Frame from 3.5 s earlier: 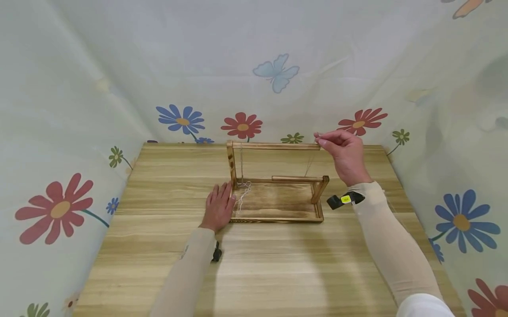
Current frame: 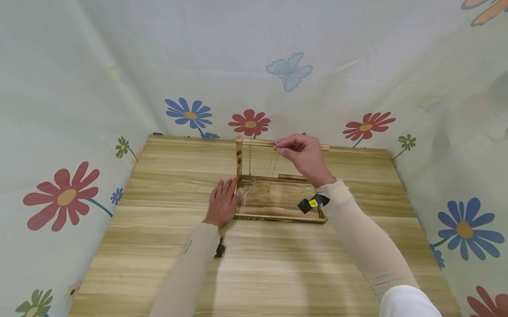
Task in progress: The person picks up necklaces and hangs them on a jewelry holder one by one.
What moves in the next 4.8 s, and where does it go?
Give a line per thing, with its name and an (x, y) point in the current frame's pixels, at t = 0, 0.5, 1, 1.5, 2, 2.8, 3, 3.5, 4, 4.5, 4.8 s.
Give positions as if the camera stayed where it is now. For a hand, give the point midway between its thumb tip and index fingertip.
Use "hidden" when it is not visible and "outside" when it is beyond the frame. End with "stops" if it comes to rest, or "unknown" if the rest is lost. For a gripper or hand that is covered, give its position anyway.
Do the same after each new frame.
right hand: (272, 149) (268, 147) (269, 148) (269, 147) (270, 150) (257, 178) (252, 180) (245, 187) (246, 190) (248, 182) (248, 182)

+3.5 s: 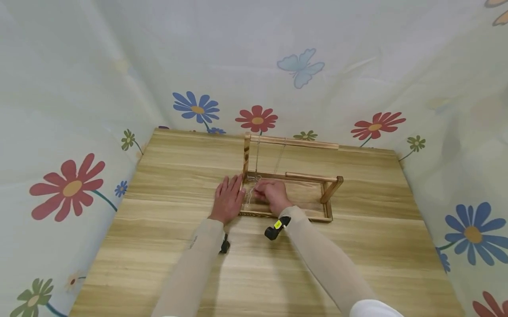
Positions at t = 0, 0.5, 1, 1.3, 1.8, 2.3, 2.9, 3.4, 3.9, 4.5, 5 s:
bright silver chain necklace: (252, 190) (252, 190) (252, 190) (252, 190) (252, 190) (252, 190) (253, 193) (258, 195) (260, 191) (265, 184) (273, 179)
right hand: (251, 184) (252, 187) (254, 180) (254, 179) (253, 178) (253, 179) (255, 186) (257, 183) (259, 179) (266, 168) (273, 162)

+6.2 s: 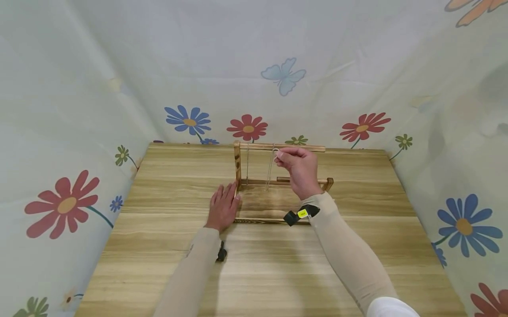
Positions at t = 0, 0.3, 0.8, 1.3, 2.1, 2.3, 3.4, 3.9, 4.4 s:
bright silver chain necklace: (271, 168) (274, 167) (280, 168) (294, 166) (313, 164) (318, 165) (318, 163) (314, 164) (305, 164)
right hand: (271, 151) (275, 148) (283, 144) (298, 144) (319, 145) (324, 146) (324, 142) (318, 141) (310, 143)

